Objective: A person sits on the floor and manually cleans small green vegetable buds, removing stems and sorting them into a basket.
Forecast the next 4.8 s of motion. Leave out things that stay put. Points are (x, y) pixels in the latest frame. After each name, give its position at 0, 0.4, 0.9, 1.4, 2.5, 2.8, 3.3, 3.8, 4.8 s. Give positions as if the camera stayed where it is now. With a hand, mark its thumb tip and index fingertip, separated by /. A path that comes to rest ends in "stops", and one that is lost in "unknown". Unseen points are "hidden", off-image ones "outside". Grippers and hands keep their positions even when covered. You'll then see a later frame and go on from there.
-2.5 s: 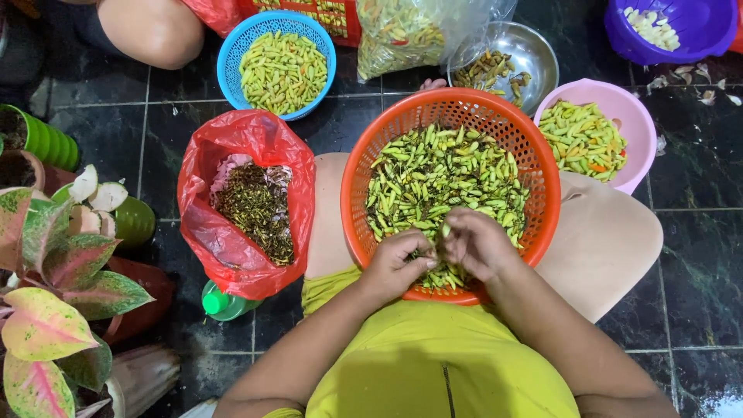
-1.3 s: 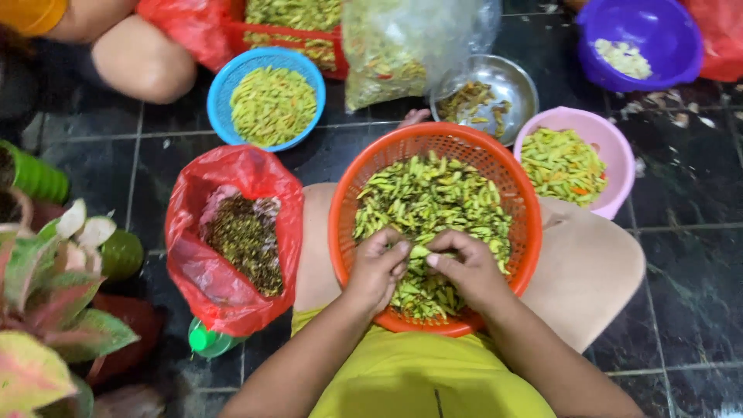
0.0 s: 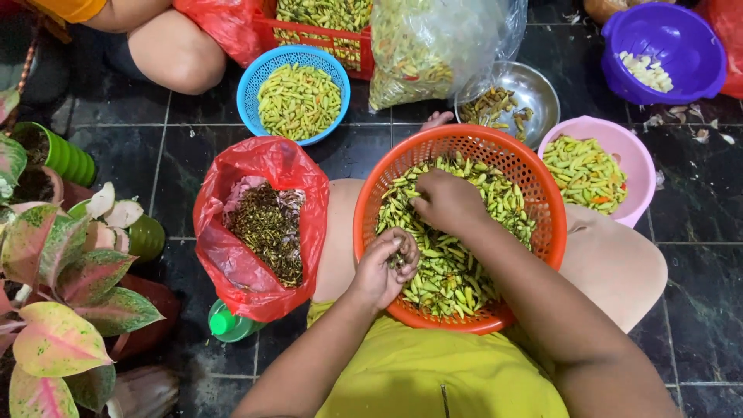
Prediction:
handful of small green chilies: hidden (446, 223) (434, 233) (437, 243) (460, 241) (624, 168) hidden hidden hidden
handful of small green chilies: hidden hidden hidden hidden hidden hidden hidden (439, 199) (432, 266)
bunch of dark chili stems: (397, 260) hidden hidden hidden hidden (413, 263) (404, 261) (399, 258) hidden
left hand: (400, 239)/(399, 247) (418, 235)/(423, 232) (431, 245)/(429, 236) (433, 256)/(427, 252) (441, 272)/(440, 270) (419, 249)/(429, 250) (407, 245)/(413, 253) (399, 235)/(405, 251) (427, 251)/(421, 257)
right hand: (419, 201)/(425, 189) (451, 227)/(447, 225) (437, 242)/(433, 234) (440, 239)/(441, 244) (467, 231)/(473, 229) (612, 179)/(619, 174) (466, 174)/(467, 164) (444, 216)/(444, 210) (440, 267)/(443, 264)

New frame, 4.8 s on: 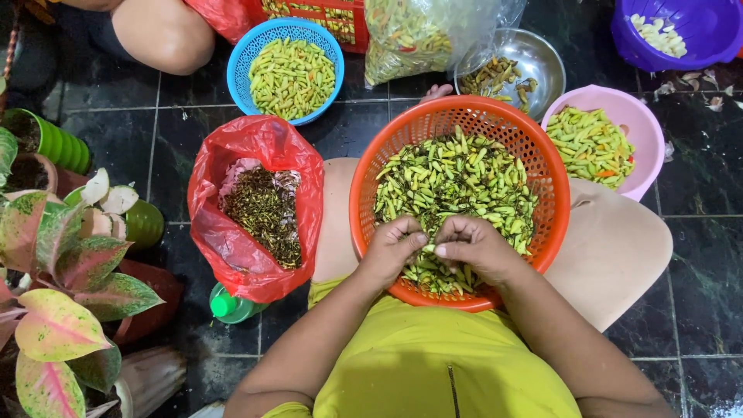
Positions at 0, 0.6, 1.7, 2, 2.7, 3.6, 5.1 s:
handful of small green chilies: (431, 247) hidden (471, 211) (461, 219) (438, 237) hidden (487, 214)
bunch of dark chili stems: hidden (405, 243) (391, 237) (391, 237) (403, 231) (396, 241) hidden
left hand: (425, 232)/(419, 239) (409, 222)/(416, 220) (393, 216)/(401, 221) (391, 220)/(401, 221) (423, 230)/(417, 226) (398, 222)/(406, 224) (419, 232)/(419, 231)
right hand: (438, 248)/(442, 245) (473, 185)/(476, 176) (469, 198)/(453, 204) (429, 185)/(414, 179) (447, 242)/(441, 232) (446, 176)/(447, 176) (478, 187)/(473, 189)

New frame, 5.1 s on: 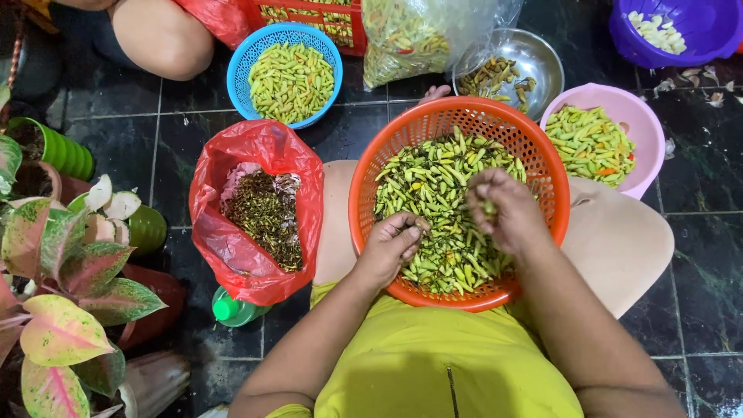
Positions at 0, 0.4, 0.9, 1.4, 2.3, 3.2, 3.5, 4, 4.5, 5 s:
handful of small green chilies: (489, 208) (462, 213) (430, 220) (483, 205) (465, 205) (447, 225) (442, 233) (630, 139) hidden hidden
bunch of dark chili stems: hidden (403, 237) hidden hidden hidden hidden hidden (402, 239) (269, 213) hidden
left hand: (421, 227)/(421, 227) (407, 217)/(417, 218) (439, 241)/(435, 238) (426, 231)/(430, 229) (418, 220)/(421, 209) (430, 228)/(435, 224) (435, 240)/(431, 237) (403, 217)/(410, 226) (276, 211)/(272, 203) (317, 195)/(306, 175)
right hand: (479, 181)/(475, 184) (467, 180)/(470, 174) (436, 226)/(435, 216) (482, 189)/(471, 189) (452, 210)/(451, 204) (451, 220)/(450, 213) (437, 235)/(439, 221) (651, 125)/(651, 106) (597, 123)/(606, 131) (593, 122)/(594, 131)

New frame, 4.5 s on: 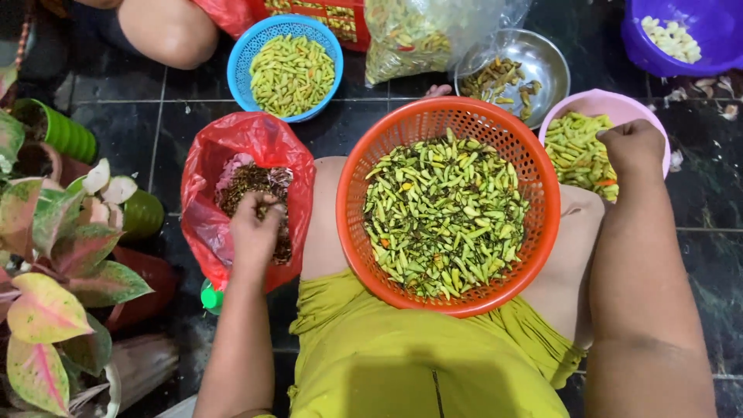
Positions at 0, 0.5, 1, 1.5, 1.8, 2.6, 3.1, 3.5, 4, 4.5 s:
handful of small green chilies: hidden hidden hidden hidden hidden (441, 257) (440, 251) (453, 250) (456, 243) (458, 236)
left hand: (271, 208)/(267, 200) (311, 195)/(301, 175) (461, 256)/(494, 237) (411, 209)/(418, 188) (466, 212)/(480, 203) (431, 266)/(432, 254) (428, 253)/(426, 251) (409, 246)/(410, 248) (386, 230)/(390, 221) (389, 227)/(388, 222)
right hand: (603, 135)/(612, 143) (599, 134)/(599, 143) (537, 176)/(534, 172) (540, 184)/(544, 182) (540, 178)/(546, 176) (446, 267)/(442, 251) (450, 258)/(447, 249) (457, 244)/(448, 239) (422, 222)/(425, 207) (450, 218)/(446, 221)

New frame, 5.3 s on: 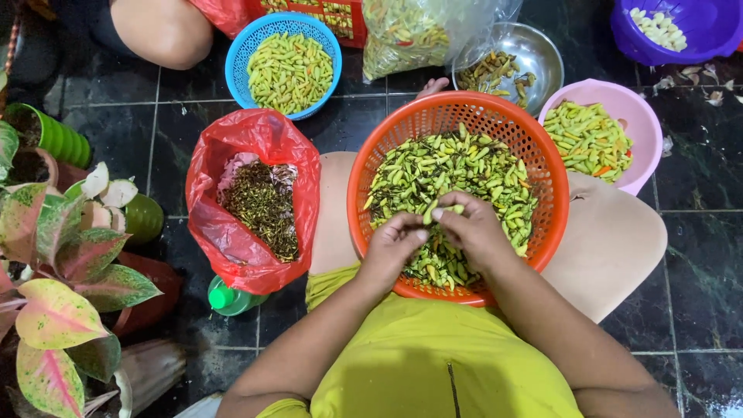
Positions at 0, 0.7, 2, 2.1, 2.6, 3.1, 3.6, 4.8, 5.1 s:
handful of small green chilies: (439, 212) (436, 243) (442, 218) (435, 219) (431, 222) (431, 220) (441, 233) (597, 154) hidden
left hand: (419, 232)/(420, 223) (441, 254)/(429, 261) (415, 227)/(420, 214) (413, 224)/(420, 213) (415, 226)/(423, 216) (423, 226)/(418, 219) (427, 238)/(421, 237) (414, 238)/(415, 233) (405, 224)/(414, 212)
right hand: (438, 214)/(437, 208) (436, 229)/(437, 232) (445, 207)/(441, 199) (437, 212)/(431, 204) (435, 219)/(428, 202) (434, 218)/(427, 210) (435, 220)/(426, 220) (608, 133)/(601, 131) (639, 117)/(627, 109)

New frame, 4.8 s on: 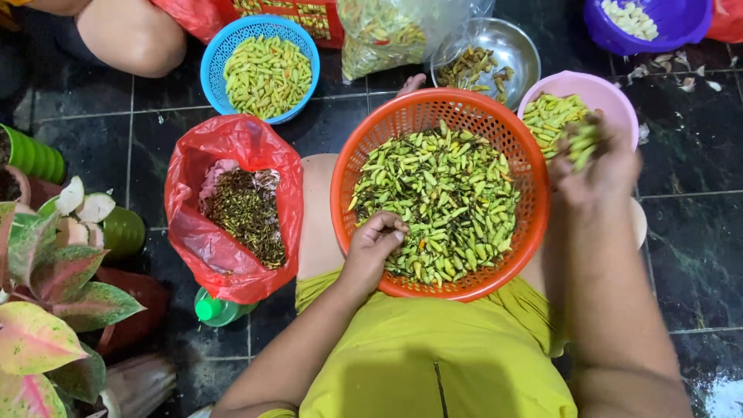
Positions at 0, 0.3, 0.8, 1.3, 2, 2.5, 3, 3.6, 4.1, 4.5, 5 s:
handful of small green chilies: hidden hidden hidden (429, 231) (435, 219) (436, 216) (425, 227) (412, 241) (471, 217) hidden hidden
left hand: (403, 235)/(404, 231) (394, 222)/(403, 209) (375, 215)/(378, 200) (409, 226)/(409, 212) (408, 239)/(401, 243) (364, 222)/(371, 222) (355, 211)/(365, 222) (403, 229)/(399, 232) (393, 224)/(400, 231) (383, 219)/(384, 229) (420, 235)/(418, 221)
right hand: (592, 122)/(585, 120) (622, 104)/(611, 97) (425, 224)/(426, 217) (442, 239)/(446, 235) (452, 217)/(452, 220) (426, 198)/(419, 198) (412, 233)/(415, 224) (419, 247)/(420, 245) (480, 206)/(463, 222) (436, 165)/(447, 167) (427, 214)/(426, 210)

